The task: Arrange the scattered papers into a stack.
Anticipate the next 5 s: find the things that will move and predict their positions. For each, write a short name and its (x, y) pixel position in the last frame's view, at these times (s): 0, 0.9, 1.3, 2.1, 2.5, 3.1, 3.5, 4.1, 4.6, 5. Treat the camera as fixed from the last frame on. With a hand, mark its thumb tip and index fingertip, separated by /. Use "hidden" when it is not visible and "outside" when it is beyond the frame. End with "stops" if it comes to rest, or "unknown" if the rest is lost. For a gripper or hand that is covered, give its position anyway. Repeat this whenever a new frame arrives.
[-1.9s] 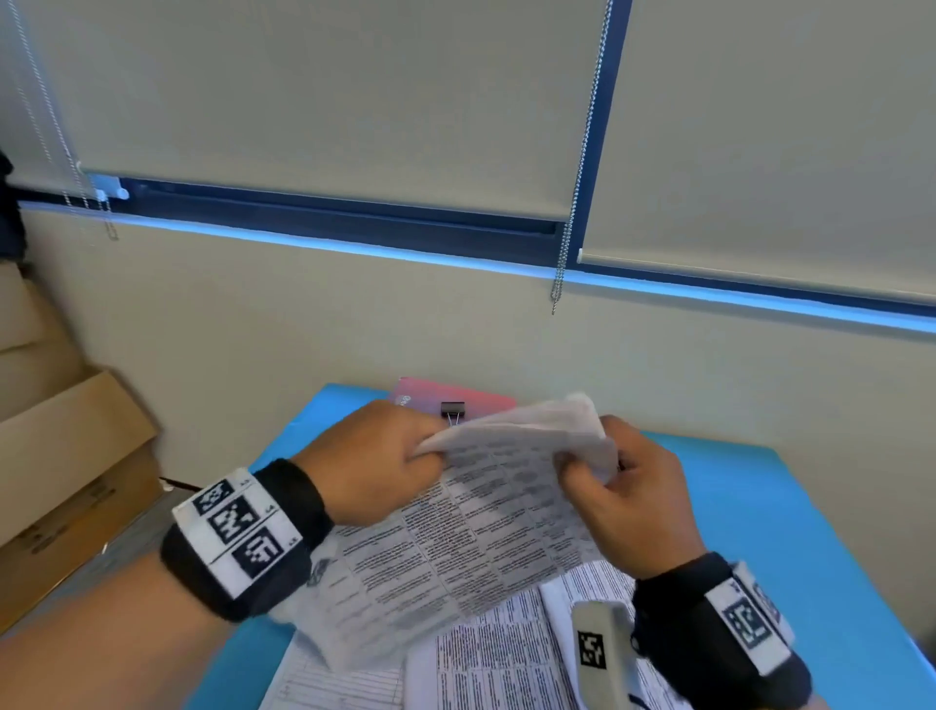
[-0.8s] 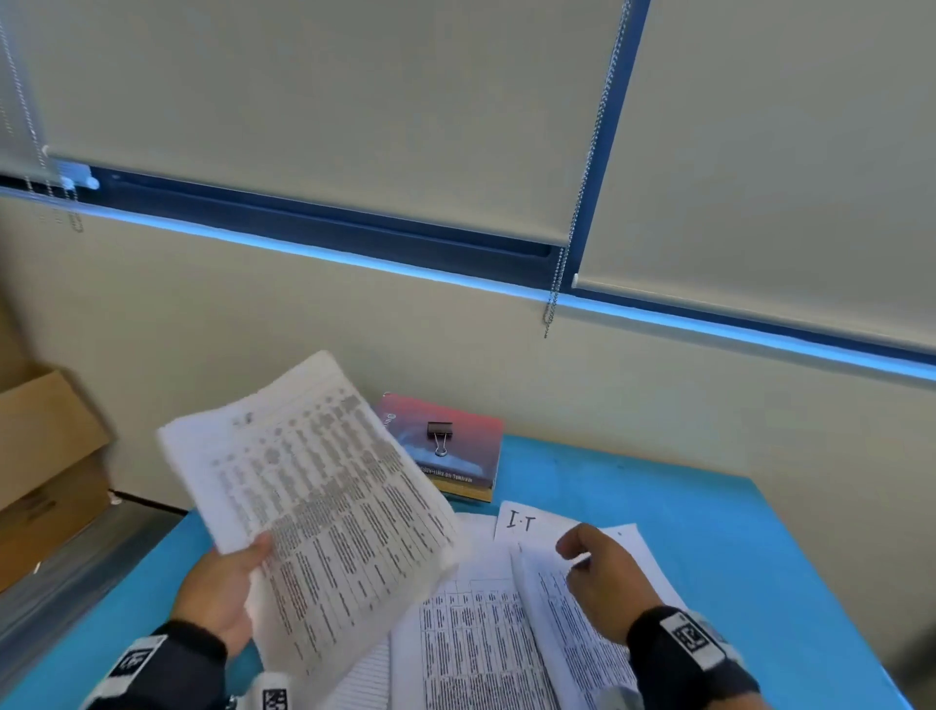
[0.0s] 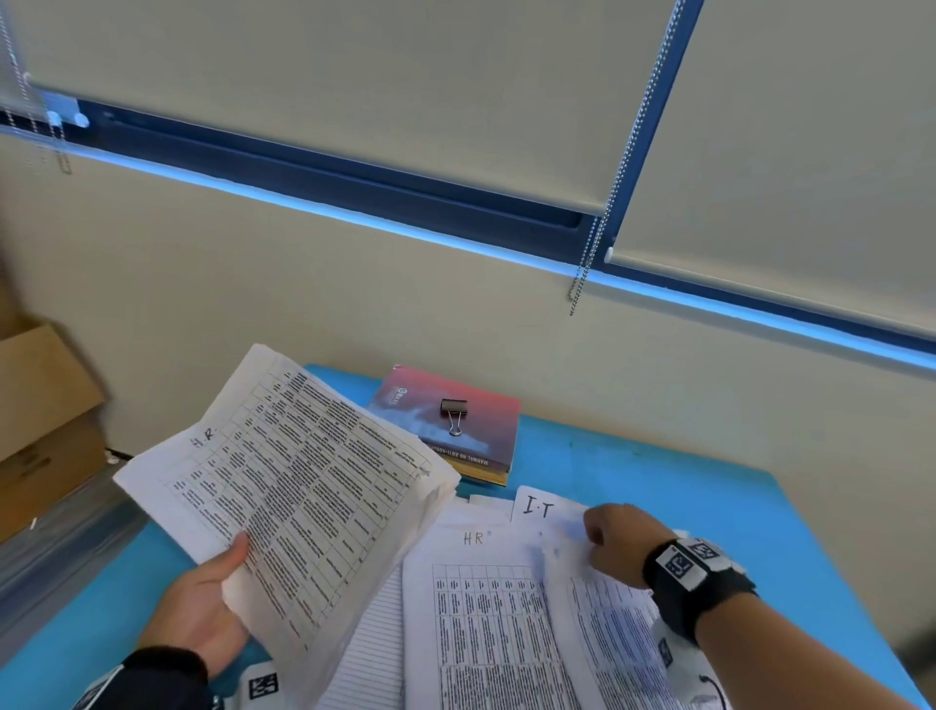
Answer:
stack of printed papers: (292, 505) (295, 509) (293, 507) (296, 511) (304, 514) (396, 443) (449, 397) (552, 521) (484, 521) (218, 482)
printed sheets marked IT and HR: (600, 622) (528, 633) (559, 640) (617, 627) (619, 627) (663, 584) (604, 530) hidden hidden hidden
left hand: (253, 535)/(271, 507) (249, 536)/(265, 509) (251, 537)/(266, 514) (254, 535)/(272, 514) (260, 540)/(279, 518) (348, 436)/(356, 413) (459, 479)/(494, 473) (460, 519)/(464, 484) (391, 512)/(400, 491) (213, 535)/(236, 506)
right hand: (608, 550)/(604, 547) (479, 566)/(478, 528) (588, 550)/(572, 524) (636, 540)/(641, 532) (638, 567)/(641, 549) (706, 436)/(715, 434) (654, 365)/(645, 341) (605, 379)/(636, 382) (575, 358)/(601, 333) (518, 510)/(538, 500)

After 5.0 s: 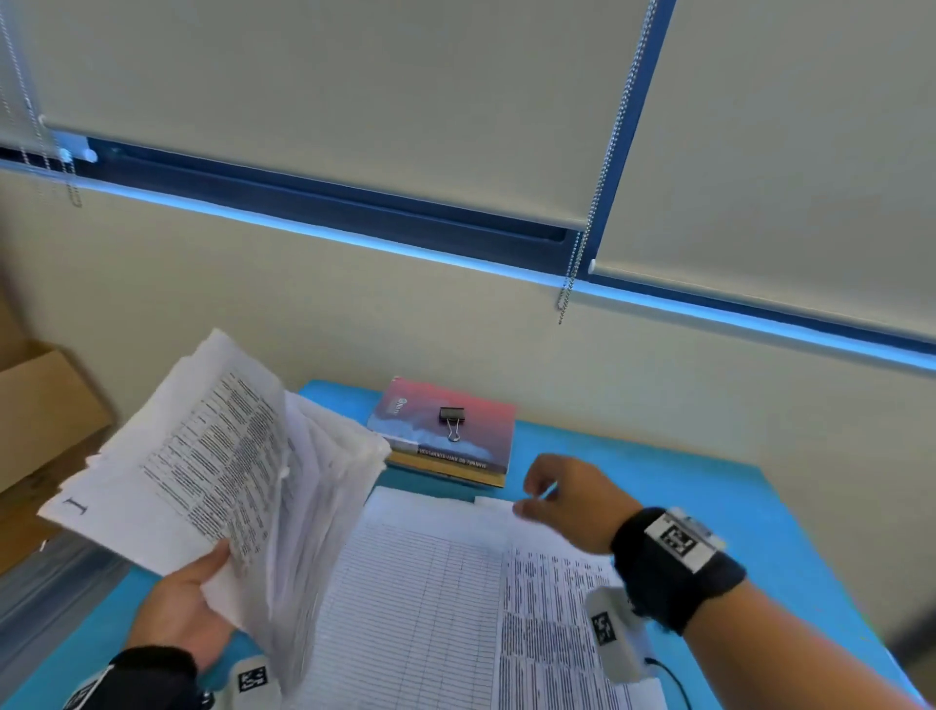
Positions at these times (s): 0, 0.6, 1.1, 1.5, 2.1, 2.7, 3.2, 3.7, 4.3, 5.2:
stack of printed papers: (234, 490) (255, 502) (258, 500) (267, 505) (271, 507) (275, 509) (271, 505) (272, 508) (273, 509) (285, 485)
ruled stock card form: (409, 608) (405, 604) (443, 588) (578, 625) (566, 632) (493, 623) (507, 618) (513, 605) (497, 643) (590, 622)
loose printed text sheets: (563, 622) (563, 622) (563, 622) (563, 622) (466, 599) (409, 583) (415, 570) (407, 553) (437, 557) (540, 542)
left hand: (233, 538)/(250, 514) (246, 554)/(265, 523) (239, 550)/(250, 521) (242, 553)/(256, 519) (243, 554)/(253, 521) (246, 549)/(257, 519) (245, 550)/(259, 519) (240, 552)/(254, 522) (242, 552)/(256, 522) (253, 524)/(262, 494)
right hand: (513, 506)/(531, 496) (410, 561)/(440, 497) (502, 506)/(494, 494) (601, 563)/(603, 548) (583, 570)/(579, 541) (506, 570)/(502, 526) (505, 579)/(485, 512) (540, 528)/(551, 519) (546, 578)/(550, 543) (622, 539)/(621, 530)

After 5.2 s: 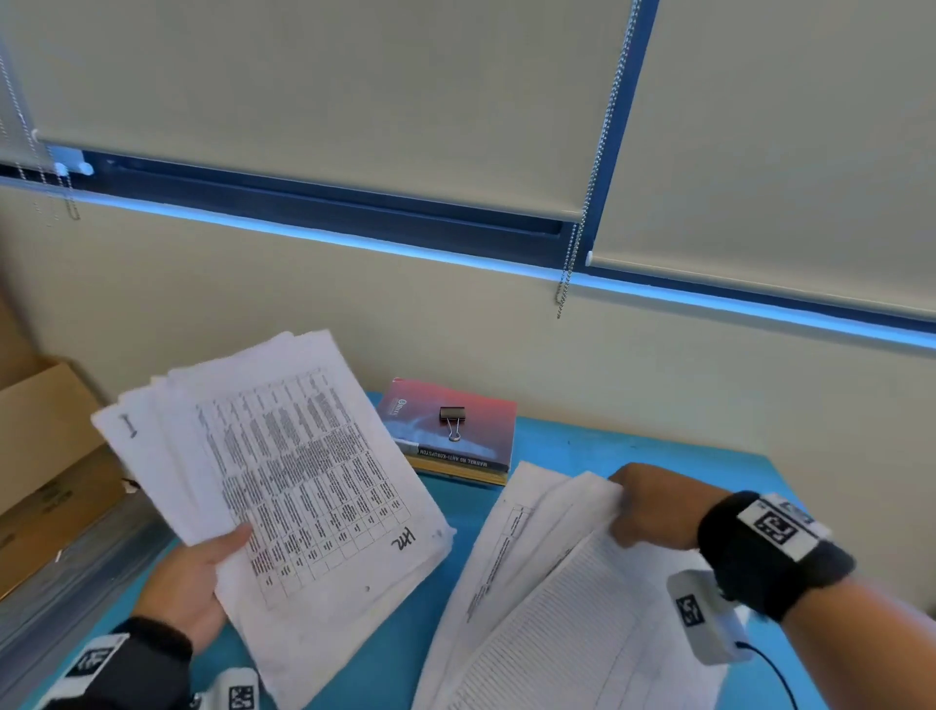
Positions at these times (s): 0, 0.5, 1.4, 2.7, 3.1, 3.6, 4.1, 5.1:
stack of printed papers: (285, 490) (454, 414) (520, 512) (525, 415) (480, 513) (483, 546) (482, 543) (474, 531)
ruled stock card form: (592, 622) (550, 558) hidden hidden hidden hidden hidden hidden
loose printed text sheets: (505, 556) (448, 530) hidden hidden hidden hidden hidden hidden
left hand: (253, 530)/(262, 501) (425, 492)/(442, 493) (432, 528)/(428, 509) (406, 518)/(402, 485) (343, 511)/(353, 492) (360, 555)/(363, 515) (357, 554)/(368, 515) (361, 521)/(363, 496)
right hand: (625, 536)/(624, 526) (583, 413)/(593, 404) (654, 367)/(693, 315) (577, 467)/(571, 439) (620, 528)/(605, 494) (632, 557)/(603, 511) (626, 517)/(651, 426) (615, 513)/(601, 482)

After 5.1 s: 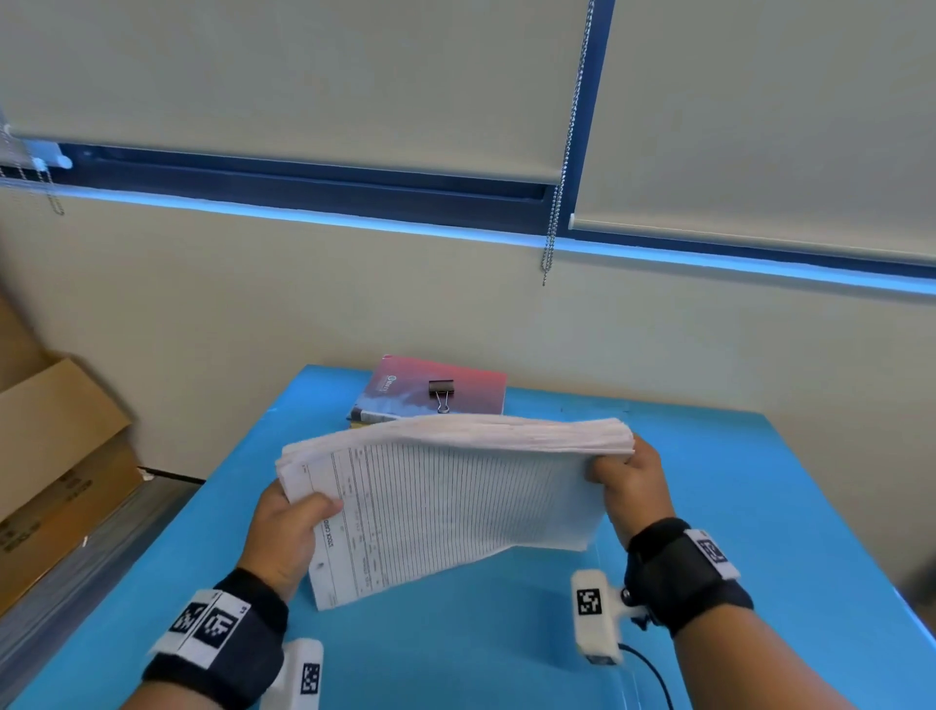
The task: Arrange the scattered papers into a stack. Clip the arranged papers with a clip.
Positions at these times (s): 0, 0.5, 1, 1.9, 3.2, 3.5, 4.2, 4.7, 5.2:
stack of printed papers: (453, 498) (459, 494) (485, 452) (482, 469) (442, 593) (441, 568) (443, 581) stops
black binder clip: (440, 389) (440, 389) (440, 389) (440, 389) (440, 389) (440, 389) (440, 390) (460, 417) (497, 513)
left hand: (343, 493)/(344, 469) (340, 484)/(351, 468) (421, 367)/(427, 348) (418, 456)/(411, 427) (378, 554)/(356, 524) (494, 603)/(476, 520) (475, 590)/(475, 534) (489, 614)/(472, 529) (529, 513)/(530, 476)
right hand: (594, 474)/(579, 445) (597, 479)/(587, 448) (537, 404)/(543, 401) (560, 482)/(552, 453) (516, 569)/(530, 566) (510, 516)/(536, 494) (458, 427)/(442, 402) (465, 433)/(477, 442) (516, 477)/(515, 504)

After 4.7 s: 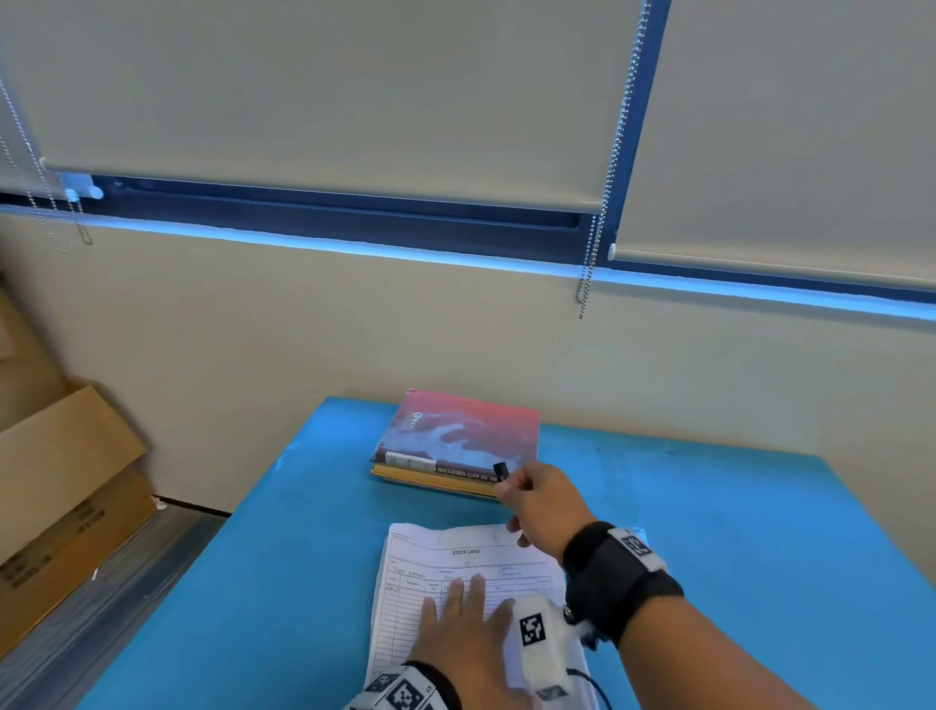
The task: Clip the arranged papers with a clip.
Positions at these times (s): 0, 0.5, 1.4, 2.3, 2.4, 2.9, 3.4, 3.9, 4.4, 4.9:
black binder clip: (502, 471) (553, 602) (516, 614) (508, 618) (503, 618) (500, 579) (512, 577) (500, 608) (505, 619) (508, 610)
left hand: (534, 702)/(509, 591) (593, 601)/(588, 549) (519, 559)/(543, 596) (512, 563)/(536, 603) (506, 561)/(526, 599) (483, 544)/(490, 558) (500, 566)/(505, 547) (484, 584)/(487, 591) (458, 552)/(448, 542) (459, 528)/(457, 531)
right hand: (503, 485)/(517, 497) (573, 551)/(573, 584) (548, 567)/(554, 564) (534, 587)/(553, 575) (532, 595)/(570, 591) (512, 590)/(543, 632) (522, 574)/(551, 626) (504, 582)/(505, 616) (508, 589)/(521, 623) (505, 615)/(524, 626)

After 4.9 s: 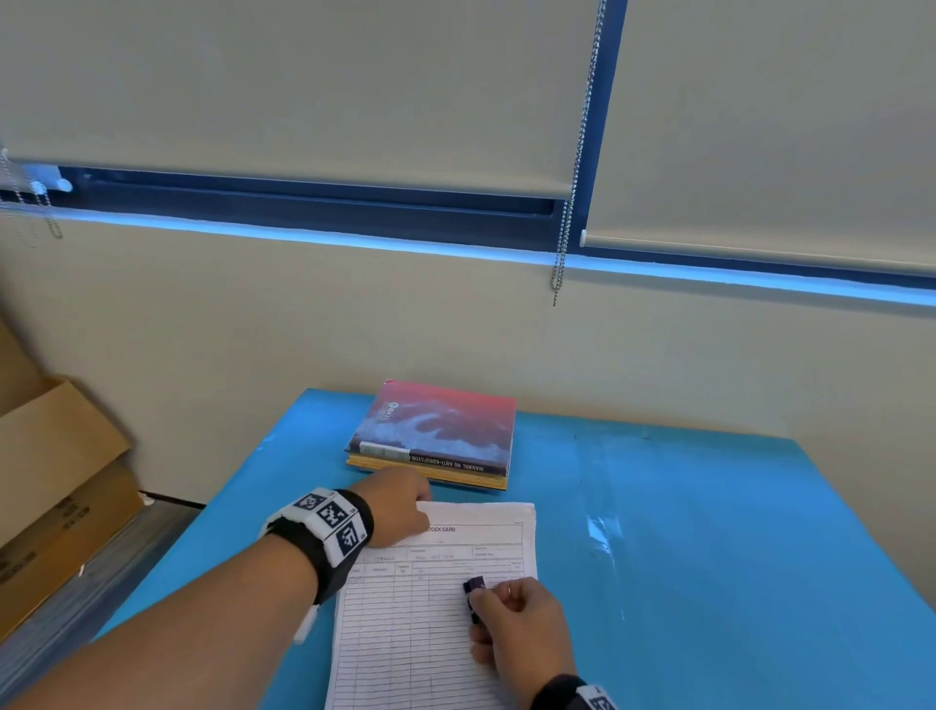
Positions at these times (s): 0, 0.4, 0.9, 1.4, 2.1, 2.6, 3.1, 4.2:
stack of printed papers: (431, 608) (410, 623) (394, 639) (394, 651) (397, 675) (403, 682) (439, 654) (437, 650)
black binder clip: (475, 594) (465, 554) (429, 540) (433, 538) (446, 556) (452, 567) (444, 545) (444, 545)
left hand: (427, 515)/(425, 519) (427, 517)/(429, 527) (432, 518)/(432, 536) (445, 525)/(440, 520) (455, 527)/(446, 533) (459, 534)/(450, 539) (381, 558)/(373, 521) (401, 681)/(411, 603)
right hand: (470, 599)/(489, 610) (478, 557)/(488, 536) (473, 574)/(482, 562) (456, 521)/(450, 492) (485, 543)/(468, 547) (467, 563)/(478, 547) (553, 555)/(542, 556) (502, 646)/(505, 593)

